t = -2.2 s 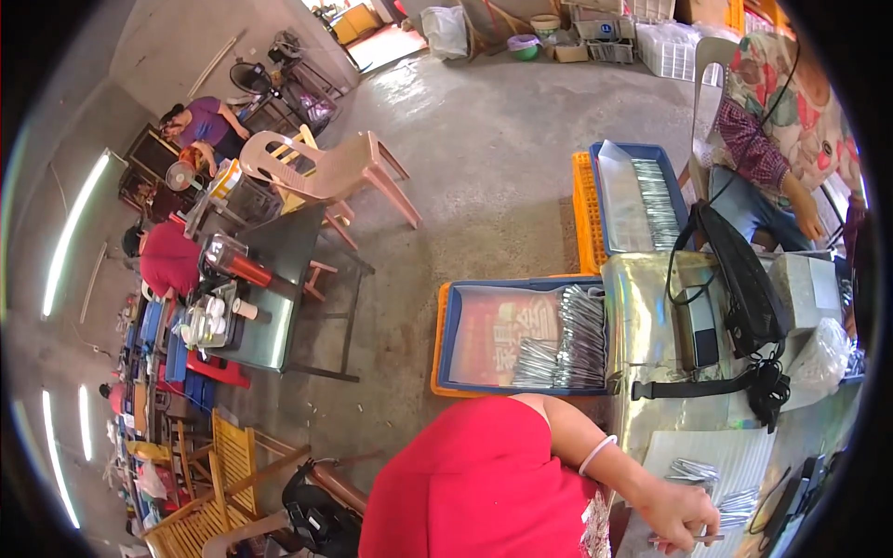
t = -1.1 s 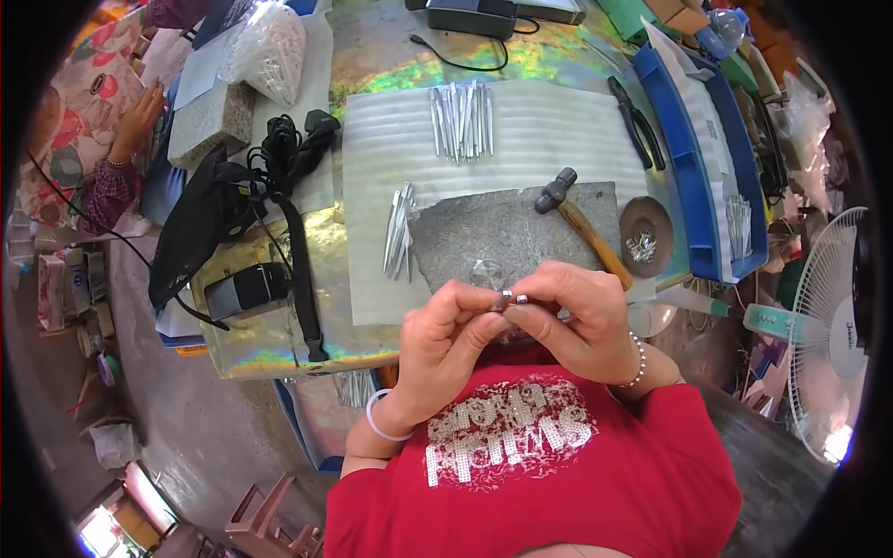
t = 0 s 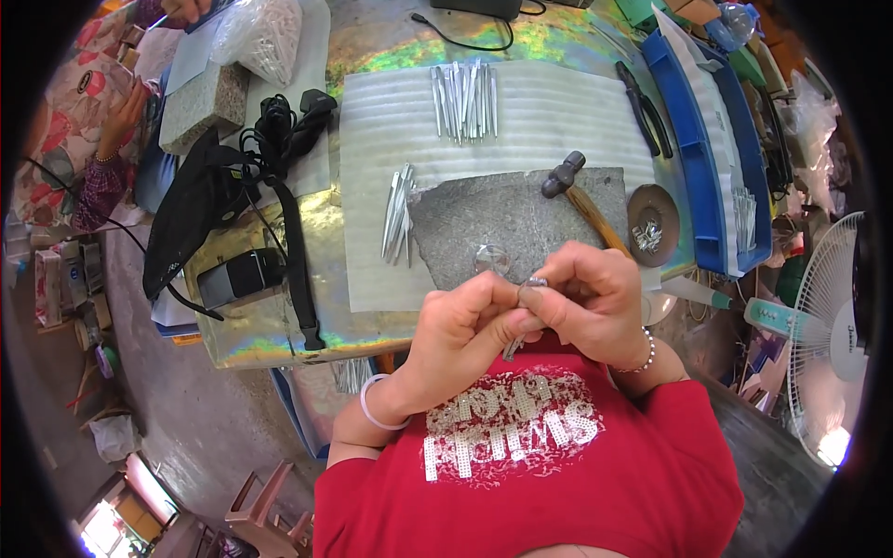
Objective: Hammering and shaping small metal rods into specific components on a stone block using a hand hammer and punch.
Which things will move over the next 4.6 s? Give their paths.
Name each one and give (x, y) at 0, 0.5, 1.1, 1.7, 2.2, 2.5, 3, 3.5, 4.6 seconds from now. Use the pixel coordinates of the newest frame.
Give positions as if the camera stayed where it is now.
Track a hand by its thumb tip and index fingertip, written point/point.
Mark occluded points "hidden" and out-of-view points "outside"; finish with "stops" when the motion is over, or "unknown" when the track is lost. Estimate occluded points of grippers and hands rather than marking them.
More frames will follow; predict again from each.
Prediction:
ball-peen hammer with wooden handle: (583, 204) (583, 204) (583, 204) (583, 204) (583, 204) (583, 204) (583, 204) (577, 193) (569, 250)
slim silver metal rod: (527, 310) (527, 314) (559, 335) (593, 350) (579, 330) (607, 264) (588, 106) stops
slim silver metal rod: (513, 329) (521, 320) (550, 333) (590, 348) (571, 329) (531, 297) (427, 277) (431, 253) (428, 251)
left hand: (527, 313)/(520, 308) (537, 308)/(523, 309) (575, 331)/(550, 328) (618, 348)/(589, 341) (592, 310)/(574, 313) (537, 313)/(529, 284) (451, 281)/(444, 276) (468, 265)/(466, 254) (465, 262)/(464, 253)
right hand: (530, 294)/(539, 296) (532, 247)/(542, 264) (581, 260)/(584, 277) (617, 281)/(617, 297) (582, 260)/(592, 281) (623, 178)/(612, 198) (579, 86)/(585, 79) (597, 239)/(597, 195) (573, 285)/(570, 248)

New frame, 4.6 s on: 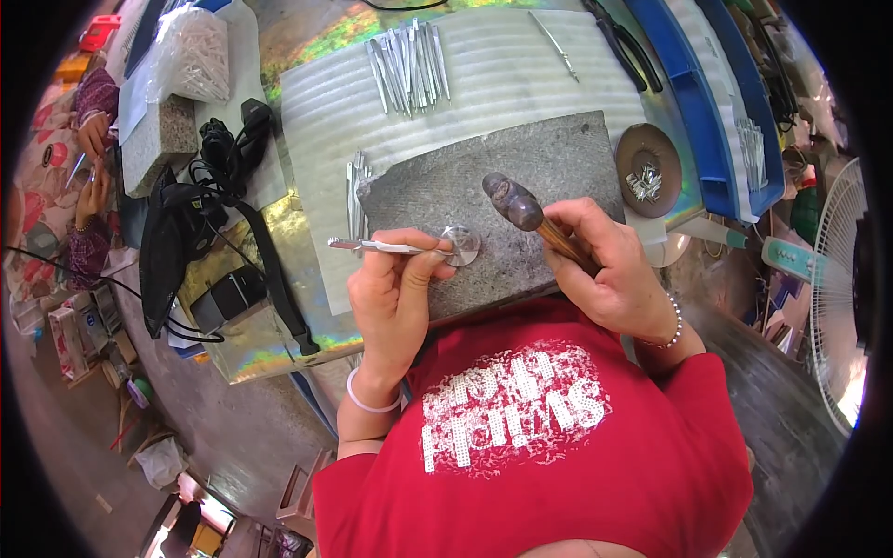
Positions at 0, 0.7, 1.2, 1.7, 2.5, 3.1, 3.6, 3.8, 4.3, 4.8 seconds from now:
ball-peen hammer with wooden handle: (541, 226) (522, 235) (494, 314) (568, 333) (533, 350) (530, 171) (545, 180) stops
slim silver metal rod: (388, 247) (471, 295) (475, 286) (479, 277) (469, 263) (364, 268) (483, 291) (484, 308) (478, 321) (474, 314)
left hand: (431, 250)/(428, 241) (447, 280)/(459, 258) (470, 283)/(469, 260) (463, 277)/(467, 259) (456, 268)/(468, 261) (378, 275)/(399, 268) (438, 298)/(448, 284) (472, 334)/(466, 317) (484, 331)/(480, 320) (478, 322)/(480, 312)
right hand: (557, 259)/(547, 219) (504, 321)/(493, 273) (502, 333)/(488, 298) (591, 363)/(558, 307) (595, 378)/(577, 336) (560, 210)/(548, 163) (510, 270)/(510, 258) (490, 290)/(489, 285) (464, 288)/(467, 290) (460, 284)/(459, 284)

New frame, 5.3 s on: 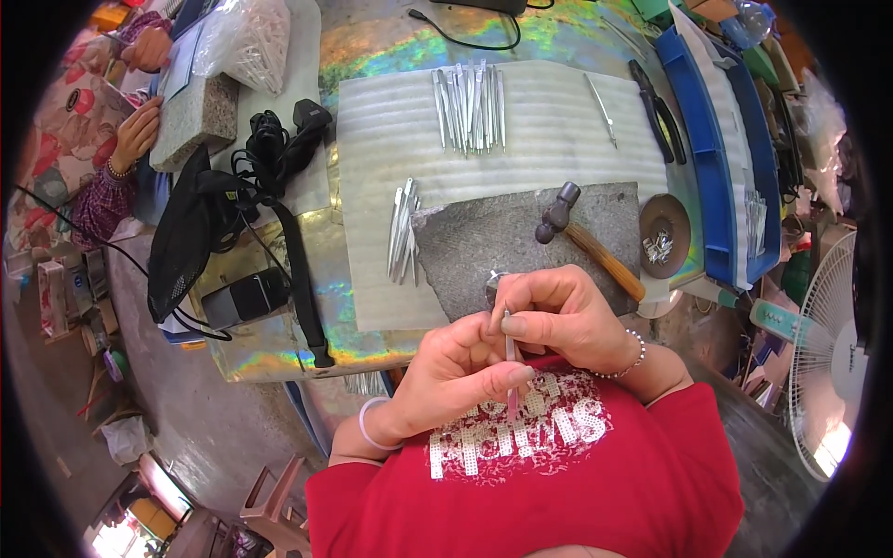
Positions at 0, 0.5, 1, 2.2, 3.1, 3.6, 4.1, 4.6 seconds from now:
slim silver metal rod: (511, 360) (514, 358) (510, 355) (505, 352) (526, 358) (513, 360) (498, 107) hidden
left hand: (520, 369)/(522, 346) (515, 365)/(524, 353) (512, 366)/(518, 355) (502, 353)/(512, 347) (523, 352)/(532, 354) (514, 353)/(511, 269) (358, 369)/(375, 372) (312, 351)/(332, 343)
right hand: (508, 325)/(499, 331) (505, 333)/(509, 330) (503, 331)/(504, 329) (543, 369)/(539, 362) (536, 320)/(529, 313) (548, 343)/(555, 335) (515, 105)/(511, 83) (534, 119)/(530, 86)

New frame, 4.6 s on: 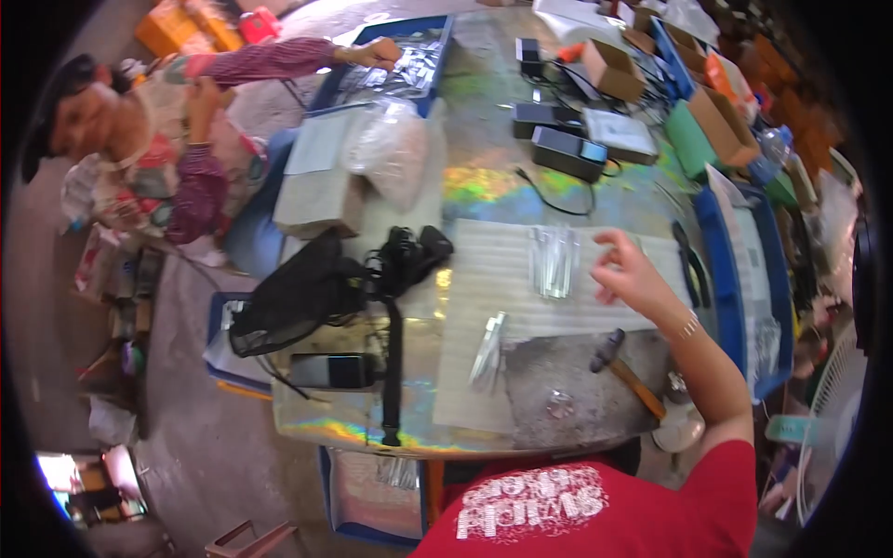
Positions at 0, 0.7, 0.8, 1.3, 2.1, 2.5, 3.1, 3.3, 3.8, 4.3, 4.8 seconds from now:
ball-peen hammer with wooden handle: (624, 372) (624, 372) (624, 372) (624, 372) (617, 359) (638, 372) (697, 328) (705, 350) (686, 353) (708, 340) (720, 382)
slim silver metal rod: hidden hidden hidden hidden hidden hidden (474, 334) (479, 351) (495, 408) (497, 409) (489, 400)
left hand: (401, 424)/(418, 422) (388, 460)/(404, 458) (394, 468)/(410, 466) (413, 499)/(428, 497) (445, 396)/(447, 384) (470, 339)/(473, 320) (463, 348)/(469, 320) (440, 344)/(446, 314) (502, 406)/(496, 396) (515, 405)/(524, 398) (508, 402)/(508, 393)
right hand: (597, 274)/(597, 247) (605, 424)/(599, 398) (609, 427)/(604, 403) (613, 430)/(613, 413) (632, 386)/(633, 356) (643, 388)/(642, 366) (687, 342)/(687, 333) (696, 359)/(695, 354) (683, 365)/(689, 367) (698, 357)/(700, 357) (702, 387)/(704, 390)

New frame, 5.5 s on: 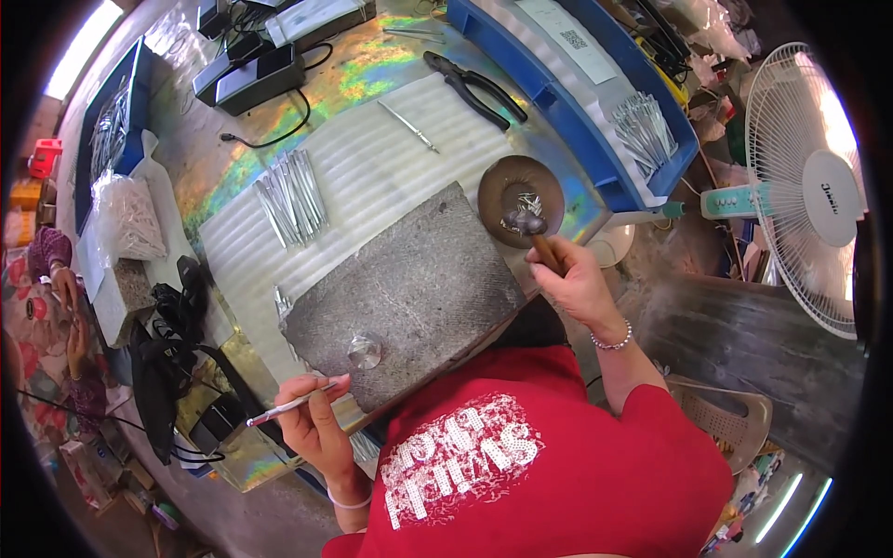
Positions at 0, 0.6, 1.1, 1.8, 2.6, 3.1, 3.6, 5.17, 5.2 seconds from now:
ball-peen hammer with wooden handle: (541, 246) (542, 235) (390, 366) (394, 351) (371, 333) (400, 307) (355, 336) (399, 301) (399, 301)
slim silver metal rod: (294, 403) (299, 418) (328, 393) (328, 409) (304, 397) (324, 384) (321, 382) (315, 375) (316, 375)
left hand: (314, 391)/(311, 381) (331, 400)/(328, 392) (336, 401)/(351, 386) (362, 406)/(367, 392) (331, 392)/(332, 384) (351, 368)/(355, 361) (348, 367)/(352, 361) stops
right hand: (536, 264)/(534, 257) (522, 269)/(520, 258) (401, 408)/(378, 396) (399, 400)/(387, 385) (390, 354)/(361, 320) (415, 341)/(394, 311) (388, 355)/(355, 324) (414, 336)/(399, 316) (414, 336)/(399, 316)

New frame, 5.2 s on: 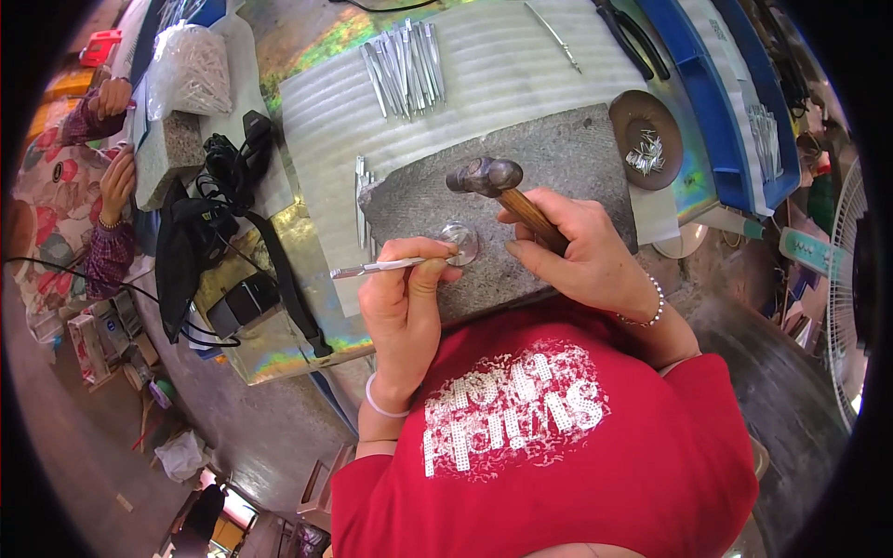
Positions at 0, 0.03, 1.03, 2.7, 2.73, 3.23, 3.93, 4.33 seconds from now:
ball-peen hammer with wooden handle: (516, 204) (516, 204) (458, 383) outside outside (524, 386) (503, 157) (542, 175)
slim silver metal rod: (392, 264) (392, 264) (478, 281) (481, 271) (484, 271) (476, 267) (350, 237) (378, 269)
left hand: (438, 256)/(441, 250) (436, 255)/(442, 250) (497, 301)/(477, 257) (464, 265)/(472, 256) (466, 265)/(474, 258) (461, 263)/(469, 254) (390, 254)/(382, 216) (412, 276)/(423, 256)
right hand: (521, 248)/(511, 221) (521, 248)/(511, 221) (479, 359)/(469, 335) (619, 390)/(597, 361) (634, 400)/(616, 372) (609, 367)/(580, 327) (568, 164)/(554, 121) (551, 21)/(551, 7)

